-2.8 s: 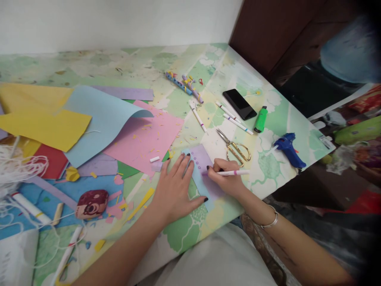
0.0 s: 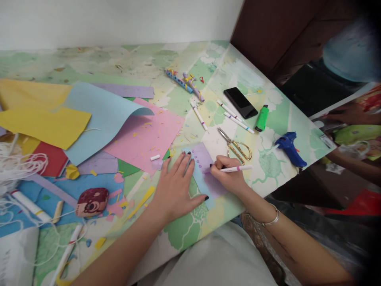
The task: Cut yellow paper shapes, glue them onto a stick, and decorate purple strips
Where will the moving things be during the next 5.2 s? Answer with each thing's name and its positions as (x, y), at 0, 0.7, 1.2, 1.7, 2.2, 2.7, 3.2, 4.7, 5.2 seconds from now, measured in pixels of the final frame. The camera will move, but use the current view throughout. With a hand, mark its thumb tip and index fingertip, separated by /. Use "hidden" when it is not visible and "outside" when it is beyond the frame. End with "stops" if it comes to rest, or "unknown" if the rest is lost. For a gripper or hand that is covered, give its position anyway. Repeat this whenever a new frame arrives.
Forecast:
white marker with purple band: (233, 169) (233, 169) (231, 169) (232, 170) (230, 167) (236, 185) (236, 187) stops
right hand: (213, 167)/(225, 173) (212, 166)/(224, 173) (211, 167)/(223, 174) (211, 166)/(223, 174) (214, 162)/(222, 169) (216, 180)/(219, 183) (218, 178)/(227, 189) (218, 180)/(229, 191) (219, 180)/(230, 191)

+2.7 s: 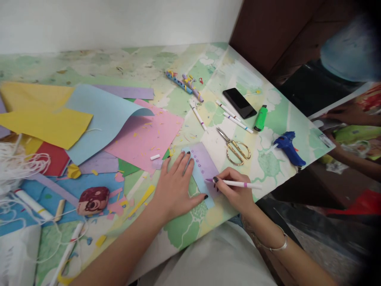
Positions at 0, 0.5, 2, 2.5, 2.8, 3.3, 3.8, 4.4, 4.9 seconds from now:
right hand: (215, 179)/(218, 182) (217, 177)/(226, 188) (217, 179)/(228, 189) (218, 179)/(229, 189) (216, 178)/(226, 188) (217, 179)/(228, 189) (218, 179)/(229, 189) (218, 178)/(229, 188) (215, 178)/(226, 189)

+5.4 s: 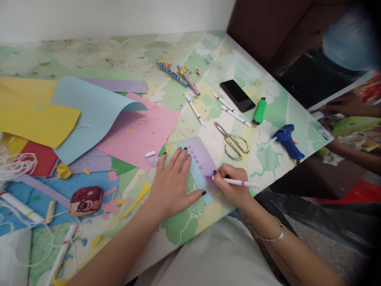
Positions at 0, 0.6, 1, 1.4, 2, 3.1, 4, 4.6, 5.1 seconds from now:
white marker with purple band: (234, 182) (232, 181) (234, 182) (233, 181) (234, 179) (241, 191) stops
right hand: (217, 174)/(228, 183) (214, 173)/(226, 183) (216, 174)/(227, 183) (214, 173)/(225, 183) (216, 172)/(228, 181) (220, 181)/(230, 194) (219, 181)/(230, 194) (220, 182)/(231, 194) (222, 181)/(234, 194)

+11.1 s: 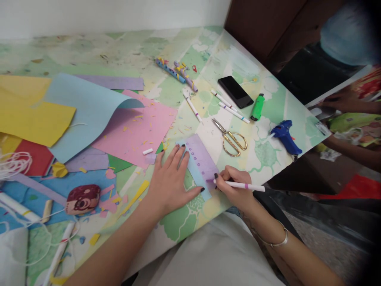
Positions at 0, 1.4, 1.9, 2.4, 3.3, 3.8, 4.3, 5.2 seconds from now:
white marker with purple band: (237, 184) (239, 184) (231, 175) (231, 177) (231, 177) (237, 173) (248, 166) (201, 132)
small white marker cap: (148, 151) (148, 151) (148, 151) (148, 151) (148, 151) (148, 151) (149, 147) (151, 139)
left hand: (200, 186)/(190, 154) (200, 186)/(190, 154) (201, 186)/(191, 154) (201, 186)/(191, 154) (201, 187)/(192, 154) (201, 186)/(192, 154) (174, 164)/(175, 159) (155, 138)/(153, 135)
right hand: (217, 176)/(229, 187) (219, 176)/(229, 186) (213, 169)/(220, 179) (212, 169)/(221, 179) (212, 169)/(219, 179) (218, 164)/(226, 173) (242, 158)/(235, 147) (203, 130)/(195, 128)

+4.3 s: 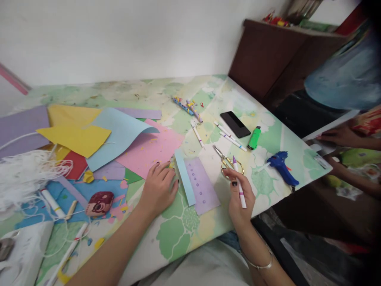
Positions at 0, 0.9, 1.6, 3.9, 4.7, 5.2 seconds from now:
white marker with purple band: (240, 191) (202, 157) (190, 172) (191, 155) stops
small white marker cap: (158, 165) (161, 159) (165, 160) (185, 141) stops
left hand: (176, 182)/(178, 177) (164, 159)/(162, 156) (162, 157)/(161, 158) unknown
right hand: (232, 182)/(227, 172) (199, 156)/(194, 154) (191, 173)/(180, 170) (228, 125)/(234, 121) (210, 165)/(207, 158) (259, 137)/(252, 135)

